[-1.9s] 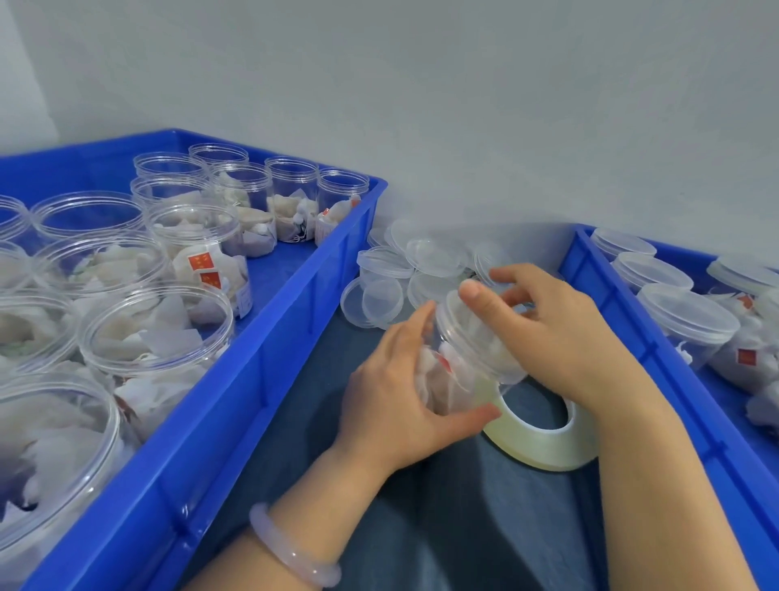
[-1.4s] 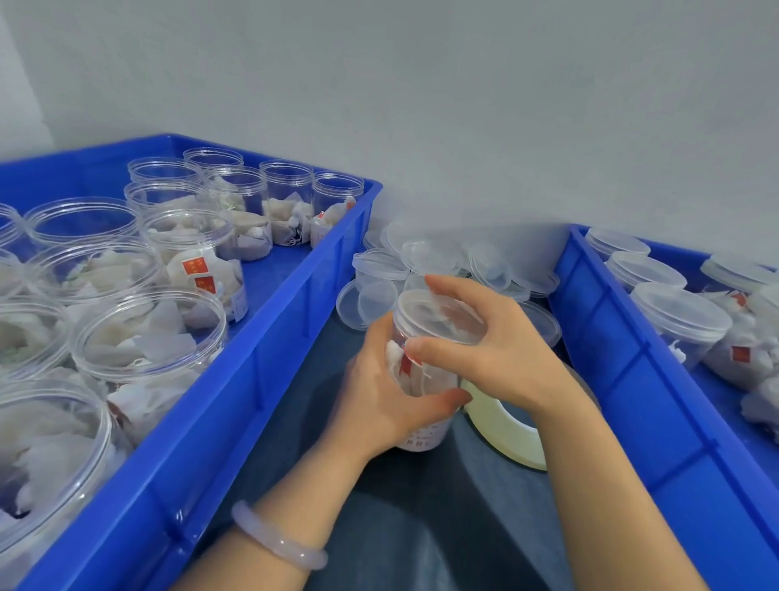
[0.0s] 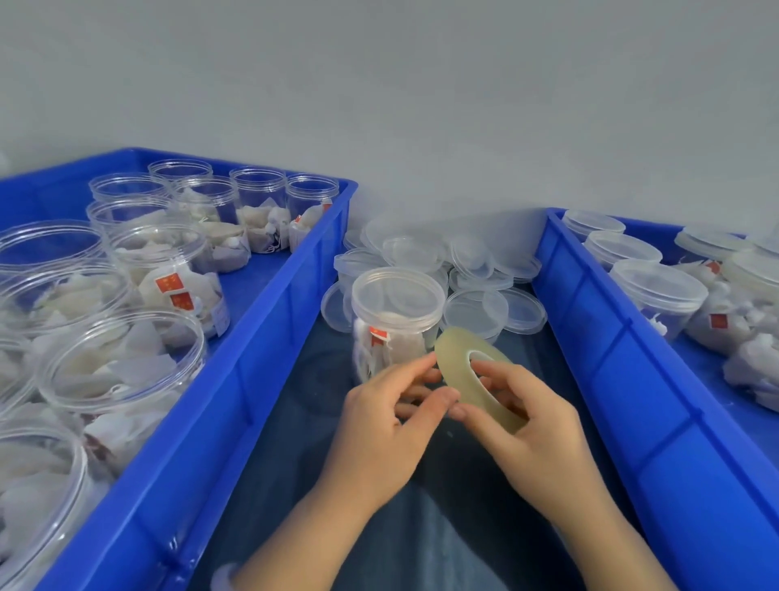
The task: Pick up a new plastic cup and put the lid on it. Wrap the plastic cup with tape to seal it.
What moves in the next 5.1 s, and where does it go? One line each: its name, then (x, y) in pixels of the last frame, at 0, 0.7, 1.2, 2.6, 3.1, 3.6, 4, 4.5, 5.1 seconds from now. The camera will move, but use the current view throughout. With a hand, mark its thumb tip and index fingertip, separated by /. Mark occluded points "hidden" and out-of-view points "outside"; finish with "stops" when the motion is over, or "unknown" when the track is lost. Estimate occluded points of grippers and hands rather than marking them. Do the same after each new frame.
clear plastic cup of tea bags with white label: (394, 339) (394, 339) (394, 339) (395, 354) (401, 386) (404, 390) (403, 389) (389, 385) (392, 394)
translucent round plastic lid: (398, 296) (398, 296) (398, 296) (395, 298) (398, 312) (407, 319) (407, 317) (382, 309) (388, 315)
yellowish roll of clear tape: (484, 380) (482, 388) (481, 389) (518, 323) (500, 342) (511, 341) (522, 363) (507, 377) (504, 346)
left hand: (452, 391)/(457, 356) (441, 394)/(439, 385) (433, 388)/(441, 379) (436, 328)/(388, 272) (424, 341)/(387, 291) (447, 365)/(395, 299) (440, 361)/(395, 289) (433, 323)/(375, 281) (404, 337)/(374, 282)
right hand: (450, 413)/(461, 364) (436, 431)/(447, 376) (439, 420)/(443, 382) (463, 333)/(469, 346) (460, 356)/(459, 361) (463, 347)/(447, 337) (441, 338)/(448, 346) (432, 343)/(425, 326) (436, 325)/(437, 317)

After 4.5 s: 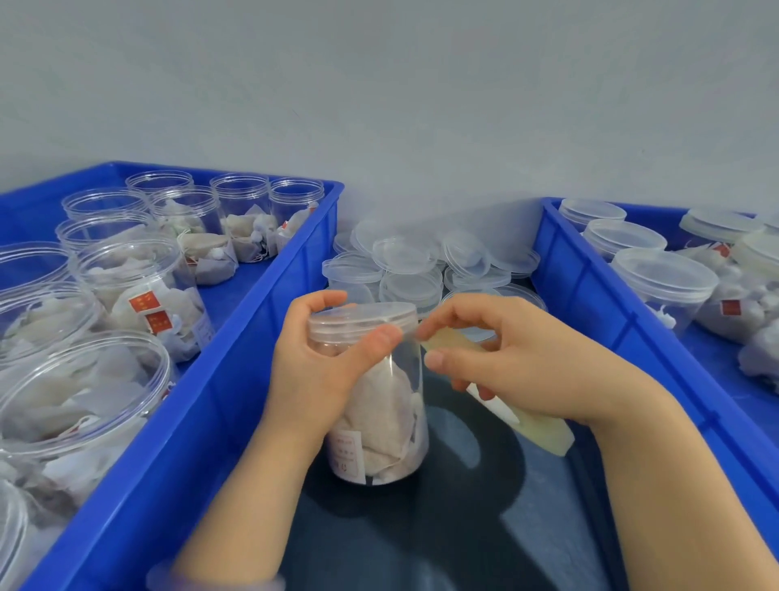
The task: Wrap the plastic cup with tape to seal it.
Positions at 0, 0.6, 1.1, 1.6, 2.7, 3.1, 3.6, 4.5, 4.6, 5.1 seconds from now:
clear plastic cup of tea bags with white label: (374, 402) (378, 410) (377, 413) (376, 419) (378, 417) (388, 430) (372, 401) (365, 396) (369, 398) (390, 412)
translucent round plastic lid: (363, 320) (370, 325) (372, 326) (373, 332) (379, 330) (384, 339) (375, 322) (356, 321) (361, 322) (371, 331)
yellowish roll of clear tape: (499, 390) (495, 354) (498, 352) hidden (506, 354) (514, 378) (502, 381) (484, 350) (486, 340) (494, 355)
left hand: (417, 333)/(355, 289) (386, 350)/(355, 290) (381, 361)/(360, 292) (387, 367)/(366, 302) (403, 360)/(375, 300) (400, 369)/(394, 313) (438, 373)/(356, 284) (389, 361)/(343, 290) (389, 362)/(351, 292) (393, 370)/(375, 305)
right hand: (417, 355)/(409, 336) (419, 335)/(425, 324) (443, 342)/(428, 320) (430, 344)/(419, 325) (444, 343)/(435, 317) (441, 358)/(431, 330) (398, 349)/(431, 341) (420, 334)/(424, 335) (420, 333)/(427, 320) (423, 341)/(420, 306)

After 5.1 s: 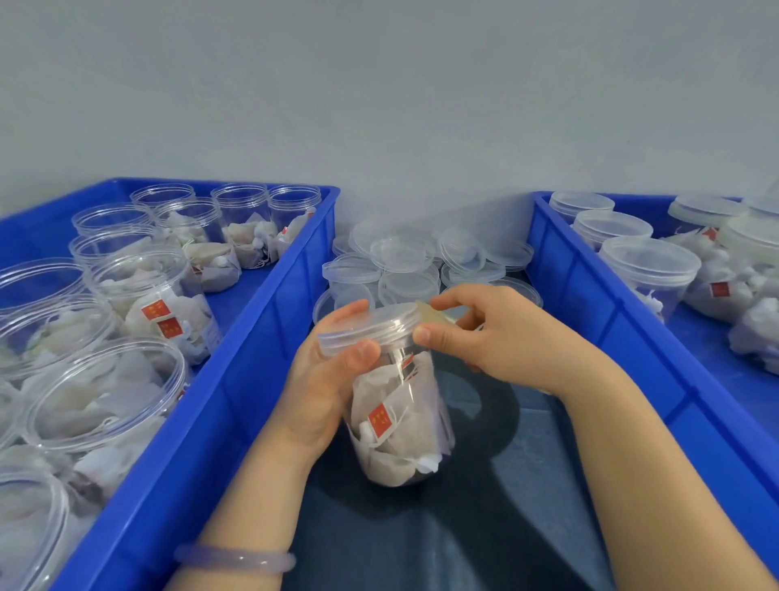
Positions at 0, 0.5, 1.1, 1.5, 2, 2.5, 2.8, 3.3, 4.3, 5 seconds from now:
clear plastic cup of tea bags with white label: (392, 402) (382, 381) (381, 398) (391, 414) (397, 409) (383, 405) (393, 420) (389, 423) (393, 410) (379, 397)
translucent round plastic lid: (371, 327) (366, 311) (370, 322) (383, 330) (385, 327) (366, 327) (388, 335) (389, 339) (397, 329) (366, 321)
yellowish roll of clear tape: (487, 344) (481, 341) (491, 326) (507, 344) (513, 362) (494, 373) (506, 343) (521, 367) (526, 370) (504, 357)
left hand: (391, 359)/(374, 303) (403, 334)/(329, 278) (401, 346)/(358, 285) (400, 348)/(377, 298) (406, 362)/(364, 286) (394, 343)/(354, 285) (404, 354)/(374, 289) (412, 369)/(377, 291) (407, 355)/(383, 304) (396, 344)/(353, 285)
right hand: (418, 332)/(416, 302) (392, 322)/(420, 314) (433, 341)/(423, 298) (430, 343)/(423, 313) (415, 335)/(430, 316) (429, 344)/(408, 322) (442, 334)/(434, 309) (433, 355)/(431, 326) (434, 347)/(440, 314) (424, 370)/(407, 300)

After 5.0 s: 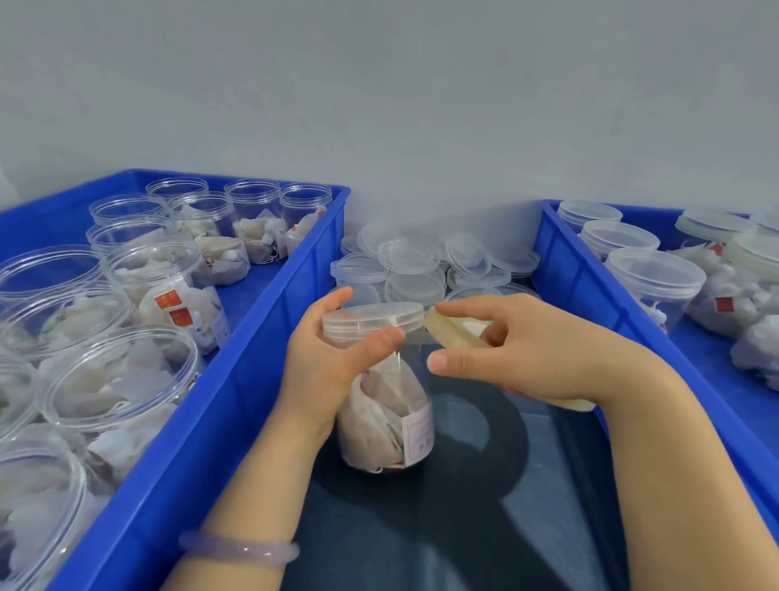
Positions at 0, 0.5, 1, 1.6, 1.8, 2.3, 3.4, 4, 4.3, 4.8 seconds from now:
clear plastic cup of tea bags with white label: (383, 394) (396, 412) (397, 399) (392, 396) (393, 397) (386, 397) (381, 401) (383, 397) (380, 399) (385, 403)
translucent round plastic lid: (374, 319) (393, 330) (403, 331) (389, 329) (393, 330) (384, 335) stops
yellowish roll of clear tape: (509, 359) (520, 363) (524, 370) (519, 367) (516, 367) (502, 369) (495, 374) (480, 368) (477, 369) (497, 373)
left hand: (403, 343)/(362, 284) (409, 362)/(393, 301) (425, 365)/(385, 288) (427, 366)/(381, 294) (427, 371)/(385, 294) (419, 368)/(374, 302) (465, 382)/(448, 294) (438, 345)/(444, 319) (442, 348)/(437, 330) (446, 346)/(439, 342)
right hand: (432, 368)/(415, 300) (454, 348)/(438, 319) (432, 360)/(441, 314) (442, 367)/(434, 306) (432, 357)/(431, 308) (436, 370)/(425, 313) (423, 372)/(424, 332) (437, 369)/(442, 373) (440, 377)/(430, 372) (449, 379)/(436, 384)

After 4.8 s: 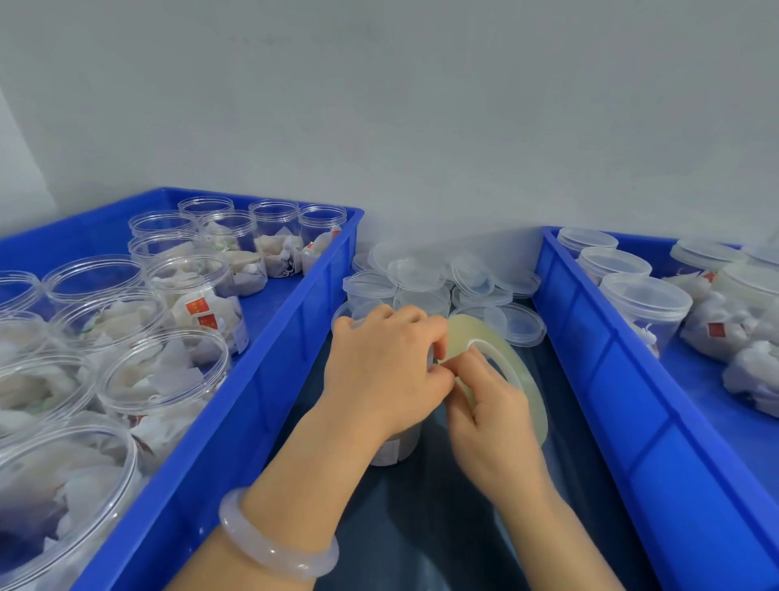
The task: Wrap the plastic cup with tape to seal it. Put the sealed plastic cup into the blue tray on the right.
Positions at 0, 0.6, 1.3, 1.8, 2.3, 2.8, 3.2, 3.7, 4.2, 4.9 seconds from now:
clear plastic cup of tea bags with white label: (392, 406) (388, 410) (397, 415) (389, 396) (403, 402) (395, 388) (387, 386) (401, 395) (398, 406) (406, 410)
translucent round plastic lid: (397, 347) hidden hidden hidden hidden (392, 341) (386, 343) (403, 353) (396, 357) (407, 363)
yellowish roll of clear tape: (494, 381) (497, 402) (514, 403) (483, 449) (497, 401) (499, 409) (506, 407) stops
left hand: (448, 356)/(443, 351) (441, 376)/(439, 359) (436, 368)/(426, 362) (419, 328)/(410, 324) (458, 318)/(426, 343) (344, 316)/(382, 323) (341, 322)/(395, 330) (378, 334)/(401, 329) (383, 316)/(409, 322) (399, 287)/(419, 321)
right hand: (451, 387)/(439, 391) (452, 393)/(440, 395) (463, 390)/(446, 385) (438, 470)/(418, 452) (446, 406)/(441, 408) (433, 415)/(450, 351) (392, 390)/(428, 338) (412, 397)/(432, 341) (448, 323)/(420, 329) (476, 312)/(423, 317)

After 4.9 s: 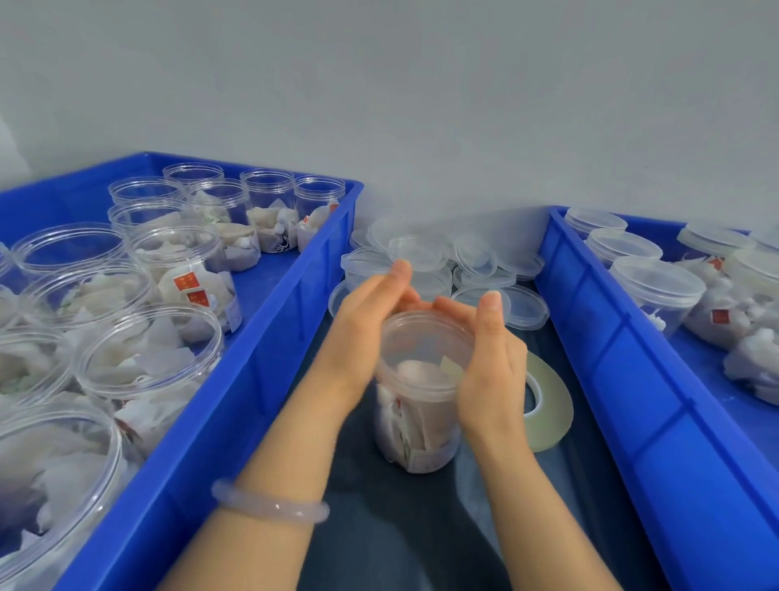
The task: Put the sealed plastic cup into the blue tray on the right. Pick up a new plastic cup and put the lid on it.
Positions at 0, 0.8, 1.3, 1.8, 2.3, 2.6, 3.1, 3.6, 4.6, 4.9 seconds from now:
clear plastic cup of tea bags with white label: (420, 400) (441, 408) (642, 259) outside (723, 374) (707, 358) stops
translucent round plastic lid: (425, 350) (445, 353) (650, 160) outside (719, 321) stops
clear plastic cup of tea bags with two red tags: (189, 281) (189, 281) (189, 281) (189, 281) (189, 281) (189, 281) (199, 263) (267, 290) (411, 348) (407, 348)
translucent round plastic lid: (481, 307) (481, 307) (481, 307) (481, 307) (481, 307) (481, 307) (481, 307) (483, 299) (488, 280) (406, 287)
left hand: (409, 265)/(427, 303) (415, 297)/(459, 309) (558, 95)/(597, 114) (746, 252)/(722, 240) (715, 320)/(698, 302) (489, 207)/(485, 189) (210, 266)/(212, 255) (440, 160)/(434, 158) (368, 281)/(395, 263) (353, 276)/(406, 281)
right hand: (490, 294)/(431, 297) (477, 304)/(450, 305) (659, 82)/(592, 156) outside/(748, 235) (727, 312)/(706, 308) (530, 215)/(517, 210) (249, 255)/(250, 230) (375, 220)/(409, 201) (498, 276)/(498, 253) (374, 313)/(392, 289)

